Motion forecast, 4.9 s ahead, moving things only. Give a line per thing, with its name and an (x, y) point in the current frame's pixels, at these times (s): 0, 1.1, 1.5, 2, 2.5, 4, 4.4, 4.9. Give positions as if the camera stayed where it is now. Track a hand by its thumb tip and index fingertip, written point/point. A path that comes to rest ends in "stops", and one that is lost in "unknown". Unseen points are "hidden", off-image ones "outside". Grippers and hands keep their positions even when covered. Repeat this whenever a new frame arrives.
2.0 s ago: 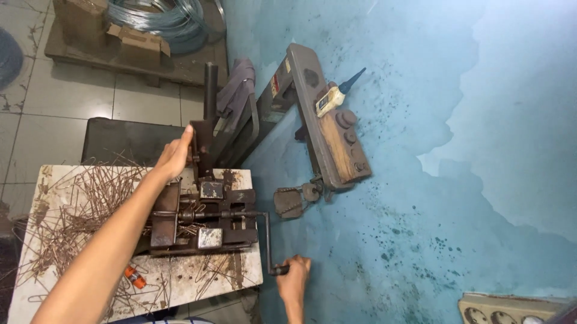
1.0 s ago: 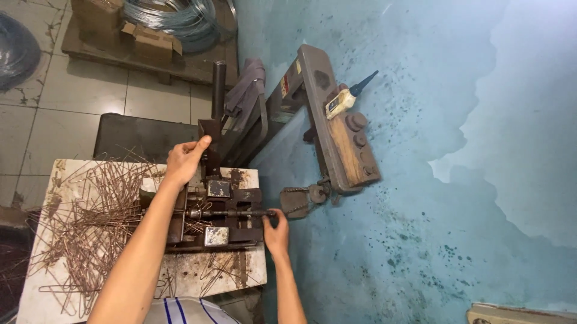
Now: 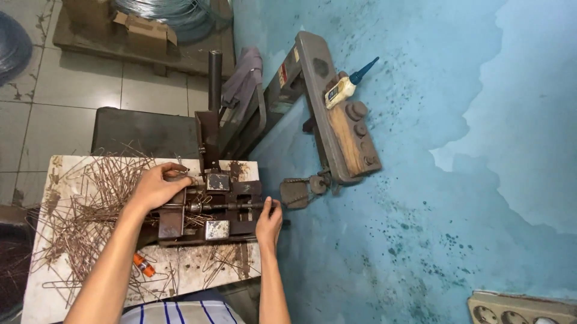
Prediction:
metal crank handle with shaft: (268, 206) (271, 205) (271, 205) (273, 204) (280, 202) (273, 207) stops
left hand: (190, 182)/(183, 173) (193, 182)/(185, 177) (192, 182)/(185, 176) (191, 181)/(185, 175) (190, 182)/(183, 176) (166, 157)/(171, 170) (160, 157)/(168, 171) (111, 164)/(129, 167)
right hand: (271, 200)/(265, 206) (277, 200)/(272, 203) (277, 199)/(275, 208) (279, 200)/(278, 207) (285, 196)/(278, 201) (190, 214)/(187, 211) (192, 216)/(186, 213) (195, 218)/(185, 197)

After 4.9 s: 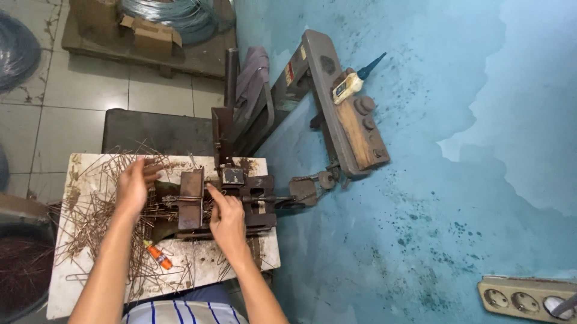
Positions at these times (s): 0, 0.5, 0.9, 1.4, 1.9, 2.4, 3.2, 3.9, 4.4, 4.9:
bent copper wire piece: (188, 198) (166, 198) (152, 201) (141, 202) (101, 210) (82, 213) hidden hidden hidden hidden
bent copper wire piece: hidden hidden hidden hidden hidden hidden (80, 232) (183, 209) (196, 200) (194, 199)
left hand: (139, 157)/(154, 161) (129, 198)/(129, 192) (143, 215)/(135, 202) (140, 213)/(130, 192) (95, 221)/(83, 213) (82, 215)/(78, 210) (75, 235)/(66, 231) (160, 216)/(160, 206) (183, 207)/(182, 194) (184, 219)/(193, 198)
right hand: (217, 209)/(207, 188) (225, 206)/(218, 189) (207, 219)/(226, 218) (210, 217)/(214, 207) (209, 216)/(213, 208) (208, 216)/(212, 209) (208, 214)/(212, 207) (206, 211)/(211, 184) (225, 198)/(220, 197) (211, 203)/(204, 198)

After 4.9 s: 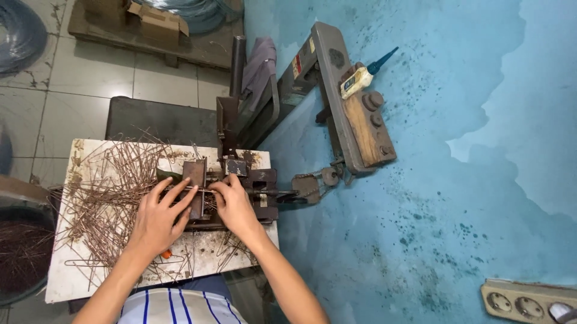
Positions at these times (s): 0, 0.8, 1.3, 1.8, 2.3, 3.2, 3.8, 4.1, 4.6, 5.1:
left hand: (187, 210)/(197, 189) (192, 209)/(200, 191) (191, 215)/(197, 192) (182, 206)/(199, 185) (215, 210)/(199, 181) (212, 220)/(199, 181) (214, 214)/(214, 188) (215, 214)/(213, 189) (220, 209)/(219, 175) (215, 210)/(207, 177)
right hand: (215, 194)/(209, 190) (227, 204)/(213, 193) (217, 204)/(214, 186) (200, 242)/(199, 230) (198, 250)/(212, 240) (220, 206)/(212, 186) (276, 191)/(310, 196) (290, 178)/(300, 188) (289, 183)/(297, 191) (280, 184)/(297, 194)

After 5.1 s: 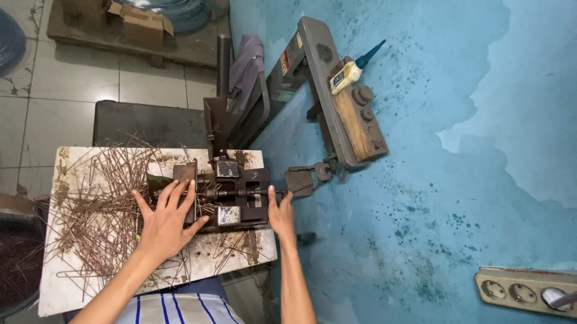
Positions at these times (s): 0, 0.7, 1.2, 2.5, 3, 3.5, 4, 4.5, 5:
hinged metal clamp lever: (219, 99) (219, 99) (219, 99) (234, 220) stops
left hand: (205, 218)/(195, 184) (207, 216)/(196, 184) (207, 215)/(195, 183) (224, 230)/(231, 194) (255, 288)/(263, 264) (252, 276)/(242, 267) stops
right hand: (271, 187)/(289, 196) (264, 186)/(279, 187) (259, 192)/(278, 192) (263, 191)/(279, 193) (274, 203)/(277, 197) (287, 248)/(287, 241) (324, 218)/(315, 192) (299, 144)/(302, 130) (263, 212)/(267, 206)

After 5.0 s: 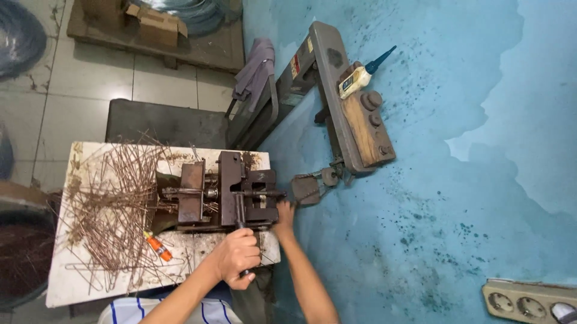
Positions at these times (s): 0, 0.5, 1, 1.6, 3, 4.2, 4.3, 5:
hinged metal clamp lever: (240, 219) (238, 220) (239, 220) (239, 221) (241, 220) (242, 221) (242, 221) (237, 117)
left hand: (255, 275)/(248, 267) (254, 276)/(246, 272) (257, 275)/(244, 269) (256, 279)/(248, 273) (258, 275)/(249, 271) (223, 238)/(241, 188) (226, 233)/(237, 192) (222, 112)/(231, 123)
right hand: (268, 215)/(273, 209) (326, 201)/(328, 199) (284, 170)/(282, 164) (325, 217)/(325, 209) (317, 153)/(318, 147) (276, 241)/(285, 233) (276, 239)/(284, 235) (271, 238)/(281, 229)

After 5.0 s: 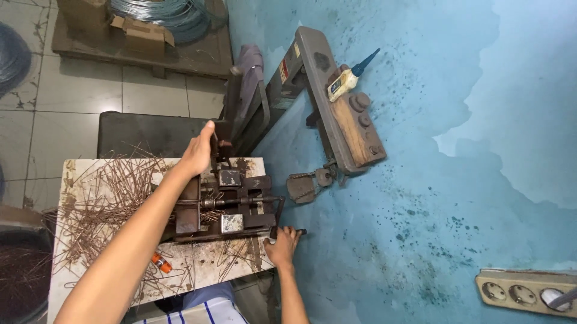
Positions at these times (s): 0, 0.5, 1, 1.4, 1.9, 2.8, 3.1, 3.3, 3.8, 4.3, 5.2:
hinged metal clamp lever: (225, 123) (217, 113) (220, 109) stops
left hand: (210, 120)/(220, 129) (203, 118)/(212, 134) (210, 175)/(198, 166) (212, 176)/(198, 166) (210, 172)/(197, 163) (152, 159)/(148, 156) (137, 217)/(128, 198) (129, 213)/(122, 195) (82, 233)/(76, 219) (60, 230)/(61, 220) (156, 208)/(144, 221)
right hand: (267, 240)/(277, 230) (278, 192)/(277, 194) (281, 192)/(275, 203) (276, 187)/(275, 204) (284, 186)/(276, 197) (296, 190)/(285, 193) stops

